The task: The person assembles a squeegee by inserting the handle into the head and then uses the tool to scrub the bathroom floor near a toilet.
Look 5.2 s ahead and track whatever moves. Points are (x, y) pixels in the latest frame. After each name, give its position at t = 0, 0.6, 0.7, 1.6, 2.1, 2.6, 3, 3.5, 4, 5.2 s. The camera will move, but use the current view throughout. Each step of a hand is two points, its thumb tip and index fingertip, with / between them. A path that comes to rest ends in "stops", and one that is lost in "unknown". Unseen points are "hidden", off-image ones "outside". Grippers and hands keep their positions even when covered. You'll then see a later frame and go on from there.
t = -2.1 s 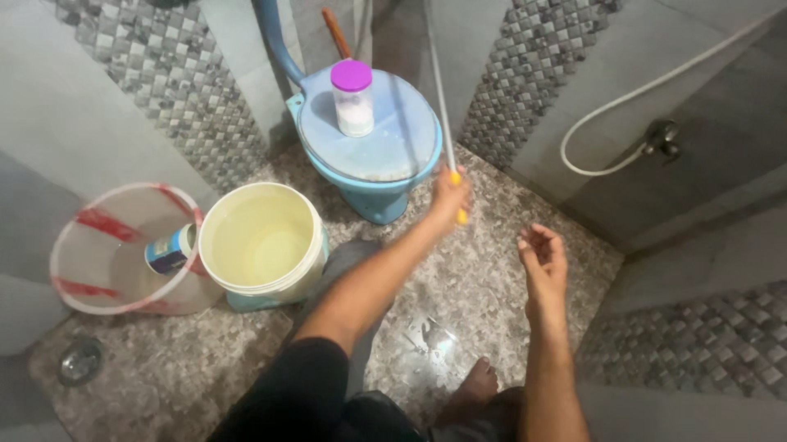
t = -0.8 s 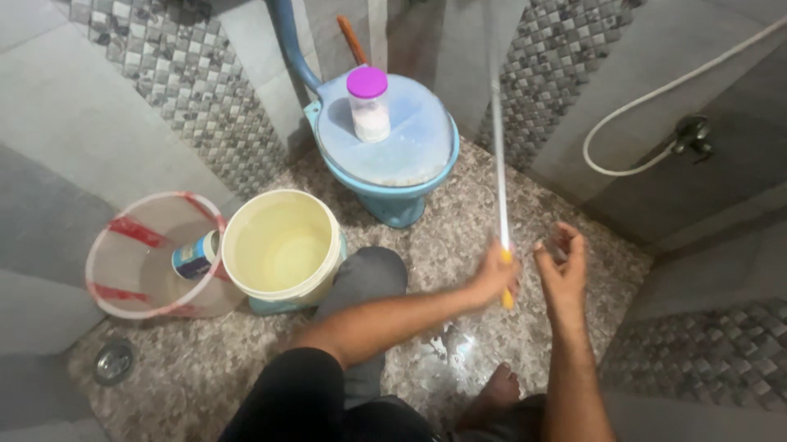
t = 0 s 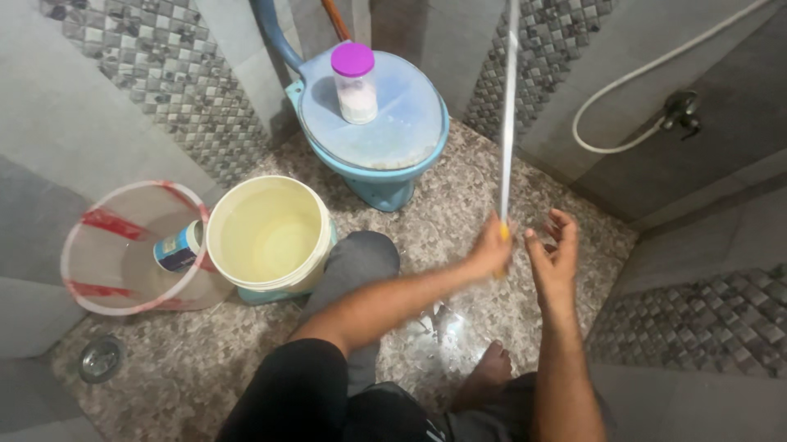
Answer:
long-handled scrub brush with green and yellow head: (508, 129) (551, 148) (544, 138) (512, 112) (468, 100) (445, 59) (509, 134) (543, 161) (561, 180) (500, 189)
left hand: (514, 233)/(508, 219) (516, 305)/(511, 291) (507, 276)/(506, 281) (503, 200)/(496, 194) (479, 179)/(475, 180) (464, 104)/(461, 104) (499, 215)/(499, 235) (519, 260)/(516, 256) (506, 304)/(507, 298) (496, 288)/(492, 277)
right hand: (530, 236)/(553, 214) (553, 235)/(583, 215) (549, 235)/(580, 213) (555, 242)/(590, 220) (544, 242)/(575, 219) (538, 243)/(570, 217) (551, 242)/(582, 217) (572, 245)/(609, 224) (575, 248)/(612, 226) (557, 253)/(592, 231)

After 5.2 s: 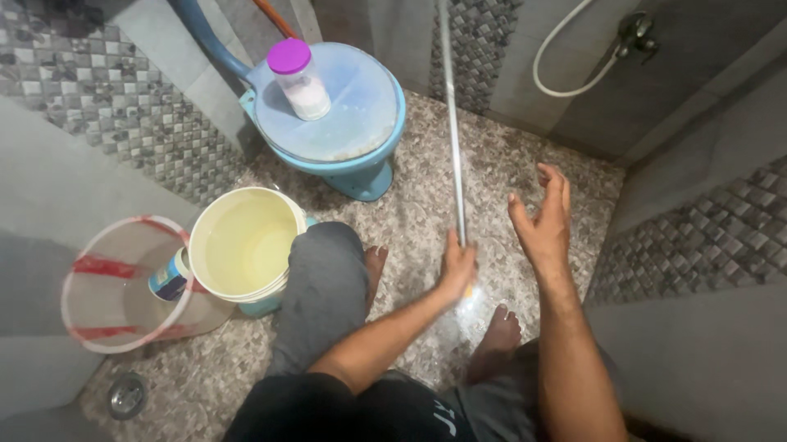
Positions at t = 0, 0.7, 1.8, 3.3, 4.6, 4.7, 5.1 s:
long-handled scrub brush with green and yellow head: (455, 147) (432, 172) (472, 189) (508, 177) (495, 176) (503, 197) (546, 237)
left hand: (474, 245)/(468, 237) (462, 243)/(457, 242) (498, 276)/(497, 272) (525, 302)/(522, 261) (532, 306)/(530, 298) (526, 305)/(525, 300) (517, 312)/(517, 308)
right hand: (512, 197)/(540, 166) (488, 209)/(511, 171) (472, 234)/(482, 208) (498, 227)/(516, 182) (497, 246)/(512, 207) (497, 249)/(510, 215) (515, 261)/(527, 245)

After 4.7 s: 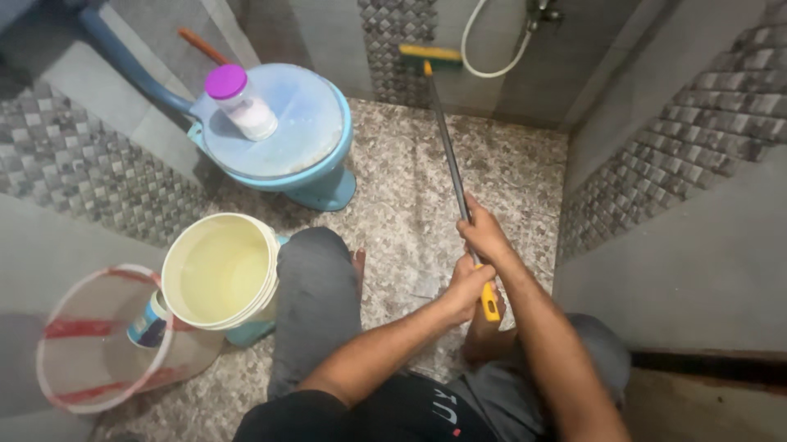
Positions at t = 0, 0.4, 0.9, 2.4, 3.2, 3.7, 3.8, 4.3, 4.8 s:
long-handled scrub brush with green and yellow head: (455, 174) (503, 204) (540, 181) (556, 231) (555, 276) (582, 244) (583, 246) (606, 280) (625, 283)
left hand: (494, 269)/(492, 264) (488, 278)/(488, 275) (421, 313)/(426, 294) (429, 392)/(433, 348) (454, 384)/(462, 348) (497, 337)/(503, 303) (490, 338)/(497, 306) (440, 388)/(445, 367) (461, 366)/(455, 365)
right hand: (459, 224)/(465, 191) (480, 234)/(488, 217) (515, 193)/(536, 173) (515, 378)/(567, 312) (500, 325)/(517, 291) (557, 285)/(555, 267) (571, 289)/(568, 271) (549, 309)/(554, 296) (548, 320)/(547, 311)

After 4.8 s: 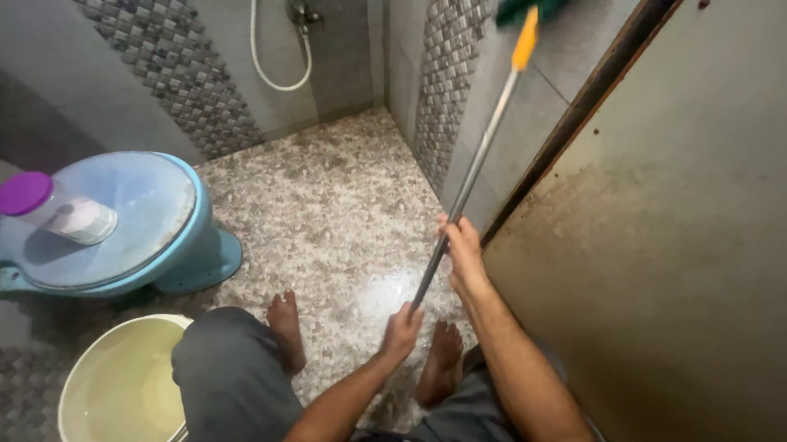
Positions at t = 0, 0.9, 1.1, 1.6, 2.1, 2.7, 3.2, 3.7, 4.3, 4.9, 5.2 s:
long-handled scrub brush with green and yellow head: (475, 166) (496, 165) (500, 132) (511, 133) (484, 85) (489, 107) (488, 159) (456, 142) (456, 179) (448, 208) (423, 199)
left hand: (420, 311)/(417, 315) (418, 301)/(415, 303) (416, 275)/(412, 268) (432, 281)/(426, 281) (435, 207)/(429, 210) (424, 256)/(420, 259) (418, 307)/(413, 309) (422, 254)/(418, 257) (419, 294)/(415, 300) (424, 314)/(422, 321) (418, 266)/(414, 277)
right hand: (446, 222)/(443, 218) (472, 199)/(468, 187) (474, 198)/(476, 185) (482, 201)/(474, 186) (495, 195)/(482, 180) (500, 194)/(489, 179) (497, 193)/(483, 180) (490, 198)/(482, 185) (470, 198)/(465, 188) (466, 198)/(465, 188) (462, 199)/(463, 189)

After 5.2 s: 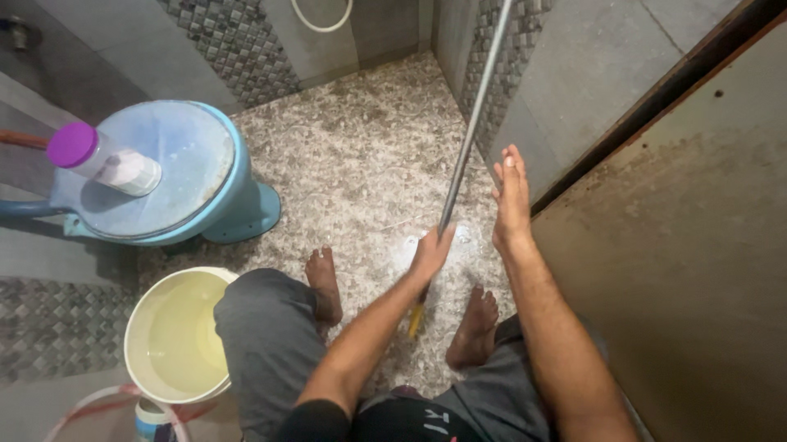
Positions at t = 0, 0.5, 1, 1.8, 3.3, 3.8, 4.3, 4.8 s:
long-handled scrub brush with green and yellow head: (464, 157) (469, 176) (447, 146) (407, 198) (460, 182) (481, 10) (526, 117) (463, 212)
left hand: (451, 228)/(446, 239) (469, 244)/(461, 219) (457, 179)/(446, 161) (395, 259)/(408, 232) outside/(382, 421) unknown
right hand: (512, 161)/(512, 148) (510, 160)/(508, 148) (498, 174)/(507, 155) (415, 190)/(441, 149) (457, 122)/(466, 125) (493, 57)/(514, 57) (486, 103)/(499, 85) (470, 181)/(466, 172)

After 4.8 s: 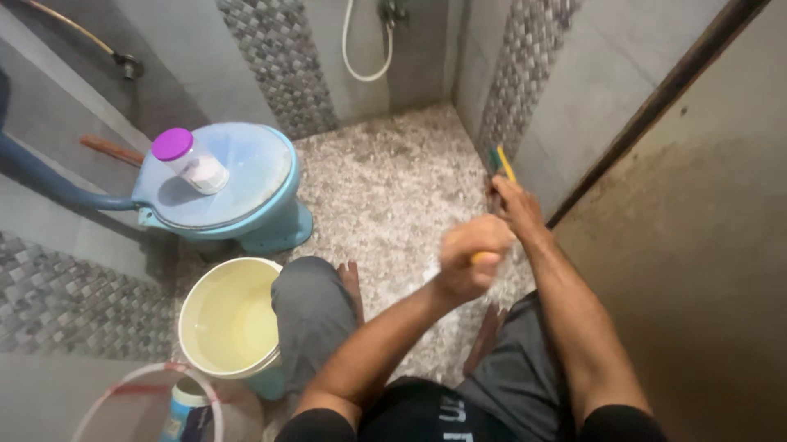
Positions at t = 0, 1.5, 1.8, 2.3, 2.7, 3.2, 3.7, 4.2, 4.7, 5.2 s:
long-handled scrub brush with green and yellow head: (494, 206) (461, 262) (472, 250) (470, 253) (465, 253) (467, 261) (476, 249) (462, 238) (466, 225) (468, 216)
left hand: (497, 250)/(503, 250) (409, 355)/(384, 365) (449, 287)/(457, 284) (445, 282)/(451, 279) (413, 317)/(422, 307) (423, 365)/(412, 364) (439, 350)/(441, 345) (417, 339)/(419, 336) (452, 282)/(454, 280) (470, 277)/(469, 273)
right hand: (495, 196)/(492, 188) (457, 237)/(469, 238) (467, 241)/(472, 238) (465, 250)/(474, 246) (462, 244)/(469, 241) (456, 236)/(471, 236) (467, 228)/(475, 224) (458, 219)/(468, 216) (458, 213)/(463, 211) (458, 205)/(460, 200)

